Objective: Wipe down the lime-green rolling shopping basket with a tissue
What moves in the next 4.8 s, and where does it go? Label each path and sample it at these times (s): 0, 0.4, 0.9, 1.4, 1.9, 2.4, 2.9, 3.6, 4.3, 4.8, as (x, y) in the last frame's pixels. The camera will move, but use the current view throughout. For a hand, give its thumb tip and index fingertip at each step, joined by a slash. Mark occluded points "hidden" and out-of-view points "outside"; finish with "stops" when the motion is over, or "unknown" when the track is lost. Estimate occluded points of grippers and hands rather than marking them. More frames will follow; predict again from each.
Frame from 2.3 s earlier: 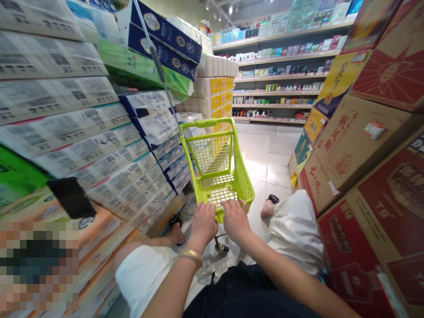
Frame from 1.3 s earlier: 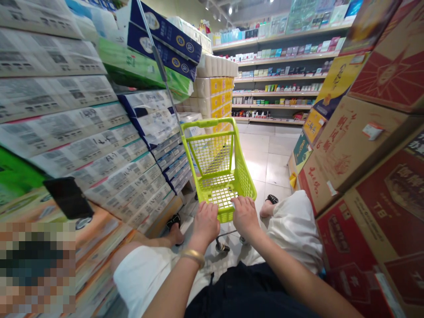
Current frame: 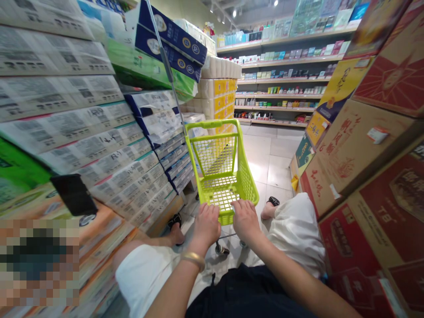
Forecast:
white tissue: (233, 207) (228, 208) (230, 207) (233, 206) (243, 205) (235, 208) (223, 211) (229, 211) (227, 212) (221, 211)
right hand: (236, 211)/(230, 206) (232, 212)/(226, 207) (223, 214)/(219, 210) (237, 211)/(231, 205) (248, 209)/(239, 203) (239, 212)/(231, 206) (227, 214)/(222, 211) (235, 214)/(227, 208) (233, 215)/(226, 208) (225, 215)/(221, 210)

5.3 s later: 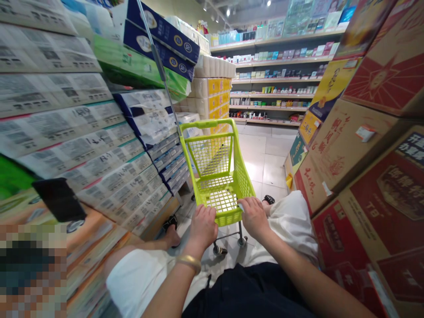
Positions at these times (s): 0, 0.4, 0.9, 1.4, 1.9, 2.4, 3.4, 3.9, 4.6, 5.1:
lime-green rolling shopping basket: (217, 175) (217, 175) (220, 175) (226, 175) (227, 174) (222, 176) stops
white tissue: (240, 206) (237, 211) (227, 218) (229, 218) (234, 208) (221, 211) (215, 218) stops
left hand: (211, 223)/(216, 217) (205, 224)/(211, 218) (189, 219)/(194, 202) (222, 229)/(224, 204) (213, 226)/(217, 217) (218, 226)/(216, 224) (218, 225)/(212, 227) stops
right hand: (247, 210)/(237, 203) (242, 215)/(233, 207) (233, 225)/(220, 214) (236, 222)/(224, 213) (240, 210)/(229, 205) (229, 214)/(217, 208) (220, 218)/(211, 214) stops

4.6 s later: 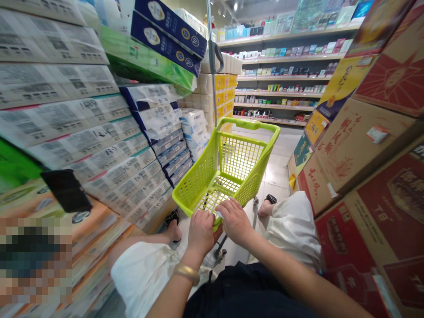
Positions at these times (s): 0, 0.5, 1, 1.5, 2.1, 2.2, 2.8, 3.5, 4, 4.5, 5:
white tissue: (219, 213) (217, 214) (215, 216) (218, 214) (217, 214) (223, 206) (228, 200) (223, 208) (227, 202) (224, 205) (225, 200)
right hand: (225, 214)/(216, 210) (223, 215)/(214, 212) (222, 217)/(213, 213) (225, 215)/(215, 210) (223, 216)/(214, 212) (228, 210)/(218, 205) (233, 204)/(223, 199) (228, 212)/(217, 206) (233, 208)/(221, 201) (230, 210)/(219, 205) (232, 204)/(221, 198)

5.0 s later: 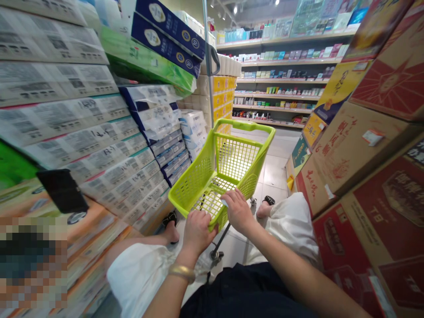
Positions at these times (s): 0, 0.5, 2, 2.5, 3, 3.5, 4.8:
lime-green rolling shopping basket: (221, 175) (216, 179) (214, 183) stops
white tissue: (224, 201) (206, 207) (224, 196) (218, 205) (210, 212) (217, 200) (219, 202)
left hand: (215, 224)/(210, 225) (200, 223)/(203, 213) (210, 224)/(209, 223) (209, 225)/(208, 224) (209, 227)/(206, 226) (208, 227)/(206, 226) (210, 230)/(208, 229)
right hand: (231, 205)/(220, 199) (208, 210)/(203, 206) (228, 201)/(219, 196) (222, 208)/(213, 203) (212, 219)/(205, 210) (215, 204)/(211, 204) (217, 205)/(212, 205)

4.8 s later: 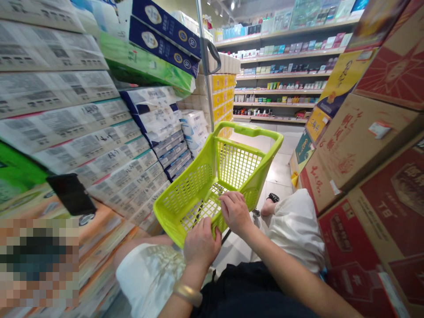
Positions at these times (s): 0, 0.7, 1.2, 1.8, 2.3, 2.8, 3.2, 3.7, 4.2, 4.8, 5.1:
white tissue: (221, 201) (210, 216) (209, 213) hidden hidden hidden hidden hidden hidden hidden hidden
left hand: (213, 228)/(211, 228) (213, 231)/(211, 225) (209, 227)/(208, 226) (204, 224)/(203, 225) (202, 223)/(200, 222) (210, 217)/(208, 207) (214, 217)/(215, 213) stops
right hand: (220, 204)/(215, 203) (212, 213)/(207, 215) (212, 212)/(207, 213) (212, 208)/(209, 210) (213, 205)/(210, 206) (216, 201)/(213, 203) (236, 185)/(234, 190) (229, 191)/(228, 195) (226, 194)/(222, 195) (220, 199)/(217, 202) (236, 187)/(233, 189)

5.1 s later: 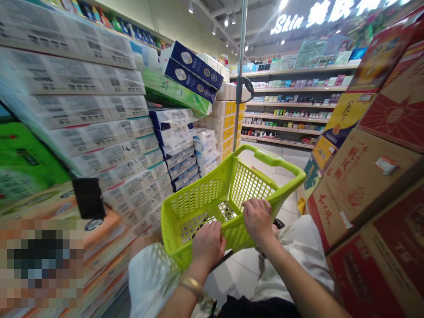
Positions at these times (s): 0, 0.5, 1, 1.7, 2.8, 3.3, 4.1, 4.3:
right hand: (244, 208)/(240, 209) (242, 210)/(237, 210) (240, 210)/(236, 211) (224, 221)/(222, 224) (226, 221)/(224, 224) (230, 218)/(228, 222) (225, 220)/(225, 226) (244, 209)/(243, 215)

